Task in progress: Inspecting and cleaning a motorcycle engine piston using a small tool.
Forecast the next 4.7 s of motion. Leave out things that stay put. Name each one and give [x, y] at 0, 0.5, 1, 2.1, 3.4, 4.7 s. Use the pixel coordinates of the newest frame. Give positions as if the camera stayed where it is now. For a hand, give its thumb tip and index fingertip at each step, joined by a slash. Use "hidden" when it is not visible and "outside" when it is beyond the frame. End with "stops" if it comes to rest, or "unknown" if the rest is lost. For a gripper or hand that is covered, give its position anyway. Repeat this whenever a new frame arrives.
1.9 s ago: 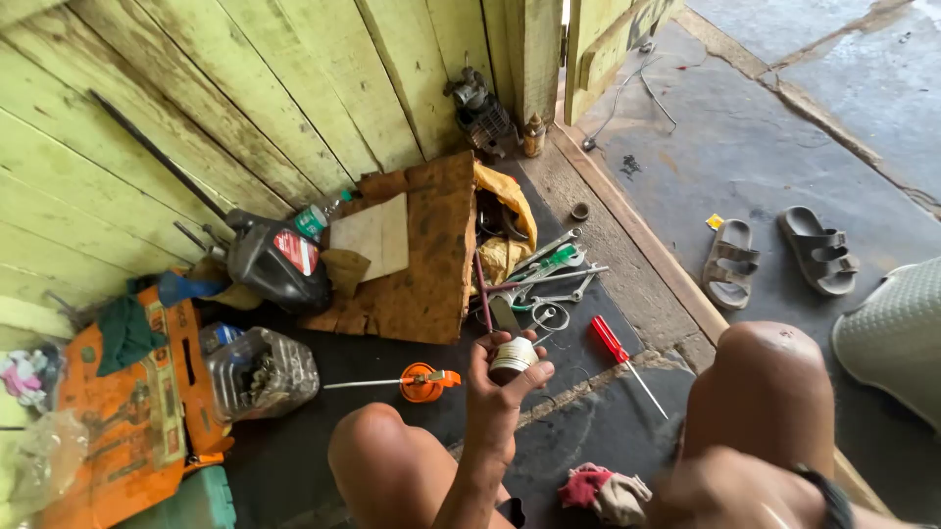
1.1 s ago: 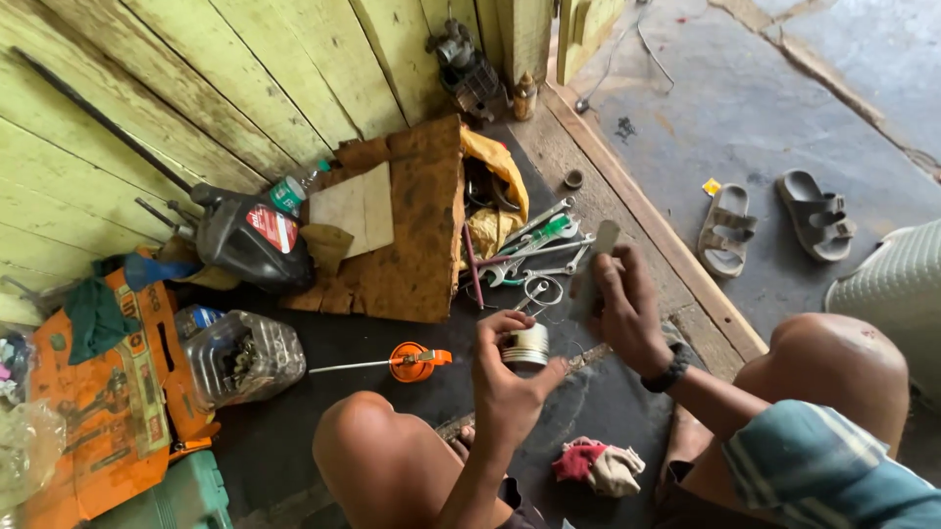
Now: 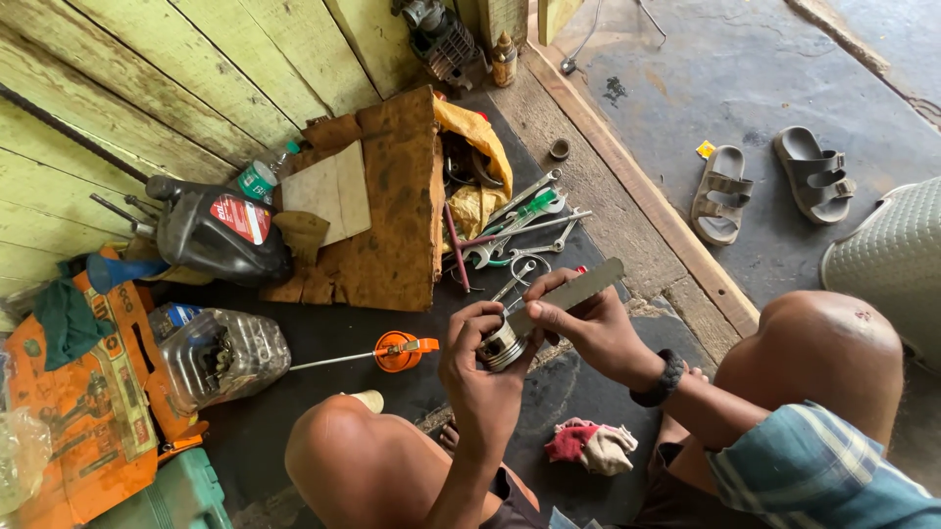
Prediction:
flat grey metal blade: [566, 297] [560, 315] [560, 312] [565, 319] [576, 306] [555, 332]
left hand: [540, 334]/[500, 322] [523, 330]/[491, 324] [513, 331]/[487, 315] [502, 340]/[489, 318] [511, 338]/[495, 318] [510, 338]/[483, 312]
right hand: [537, 313]/[529, 301] [516, 344]/[511, 318] [519, 342]/[510, 314] [513, 346]/[513, 343] [524, 321]/[520, 322] [510, 352]/[511, 322]

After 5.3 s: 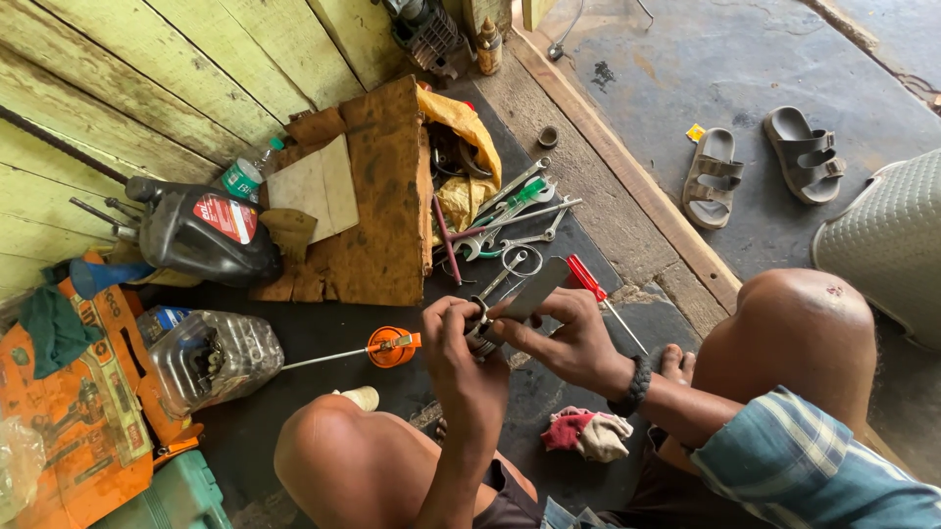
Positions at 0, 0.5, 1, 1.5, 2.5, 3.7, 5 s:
flat grey metal blade: [528, 297] [527, 296] [525, 293] [523, 296] [524, 298] [549, 269] [538, 301]
left hand: [488, 333]/[476, 310] [491, 342]/[480, 314] [493, 338]/[481, 315] [493, 340]/[481, 315] [501, 343]/[484, 315] [511, 334]/[479, 313] [503, 339]/[481, 316]
right hand: [501, 329]/[494, 313] [497, 327]/[491, 309] [498, 325]/[491, 311] [496, 328]/[489, 313] [496, 332]/[492, 314] [519, 294]/[514, 282] [500, 327]/[503, 318]

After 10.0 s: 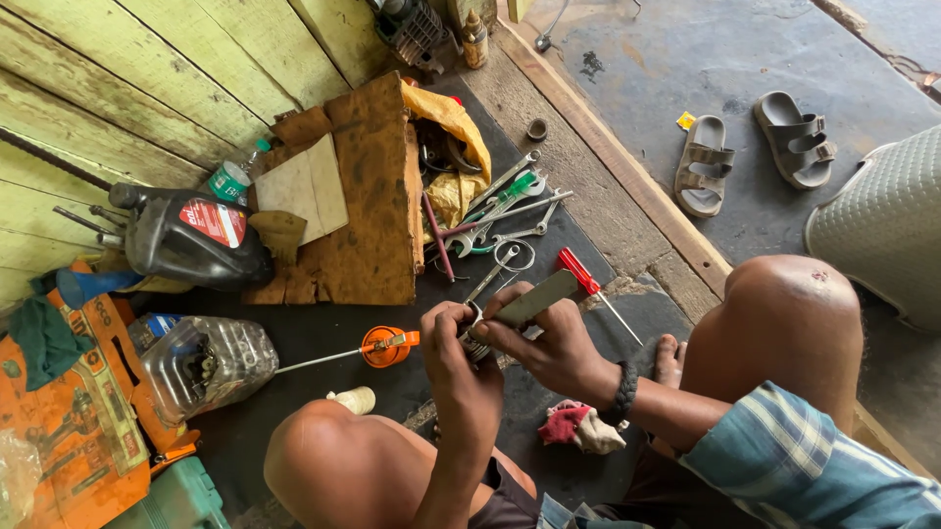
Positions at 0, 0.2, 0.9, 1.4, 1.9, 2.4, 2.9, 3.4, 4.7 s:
flat grey metal blade: [528, 304] [529, 300] [525, 308] [526, 286] [540, 281] [540, 321] [540, 333] [540, 330] [559, 268]
left hand: [483, 340]/[468, 314] [483, 339]/[470, 314] [481, 338]/[467, 317] [487, 337]/[466, 313] [491, 335]/[470, 315] [500, 333]/[471, 312] [495, 332]/[467, 312] [495, 336]/[470, 309] [516, 337]/[488, 326]
right hand: [485, 331]/[488, 321] [486, 329]/[488, 321] [480, 334]/[485, 321] [499, 305]/[492, 298] [509, 299]/[507, 281] [496, 327]/[512, 308] [491, 330]/[513, 315] [491, 329]/[514, 314] [519, 269]/[530, 249]

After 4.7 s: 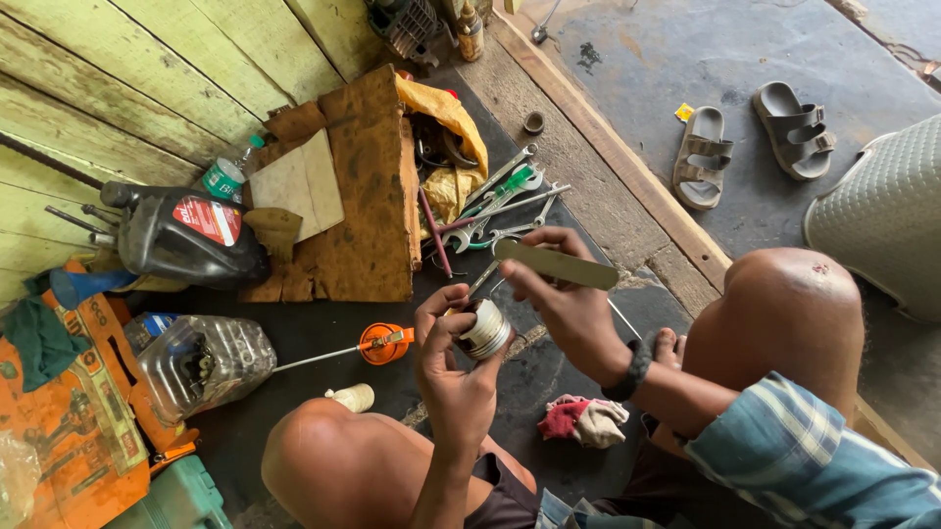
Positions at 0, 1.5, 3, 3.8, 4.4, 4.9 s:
flat grey metal blade: [556, 264] [530, 277] [529, 299] [536, 290] [531, 298] [530, 298]
left hand: [514, 335]/[484, 324] [495, 328]/[468, 313] [495, 326]/[464, 321] [498, 330]/[469, 321] stops
right hand: [515, 267]/[526, 245] [493, 306]/[497, 286] [489, 325]/[493, 314] stops

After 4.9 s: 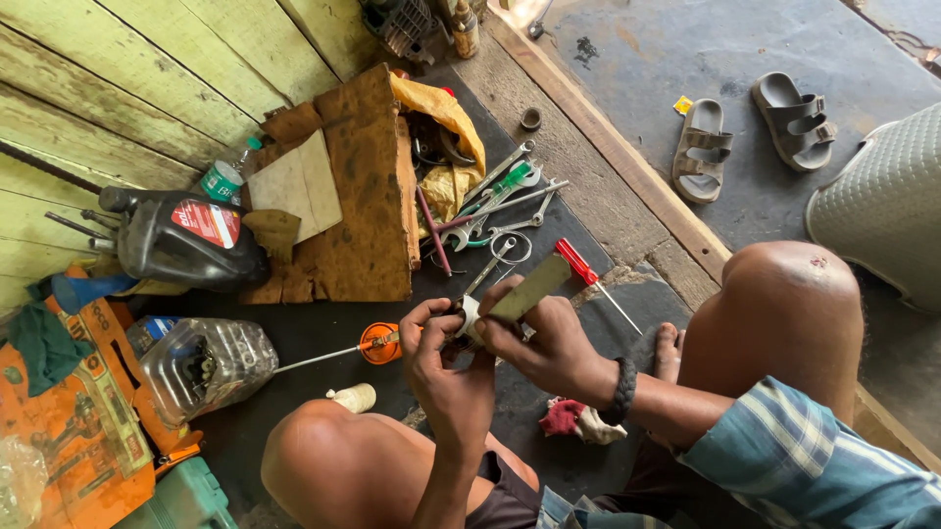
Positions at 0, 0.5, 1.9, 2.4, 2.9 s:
metal piston with connecting rod: [466, 320] [468, 323] [432, 317] [423, 314] [437, 314]
flat grey metal blade: [523, 297] [527, 287] [496, 288] [483, 281] [499, 290]
left hand: [494, 329]/[466, 321] [496, 331]/[467, 326] [453, 317]/[429, 301] [444, 308]/[424, 295] [459, 308]/[437, 298]
right hand: [486, 323]/[488, 316] [488, 314]/[490, 307] [495, 299]/[491, 292] unknown

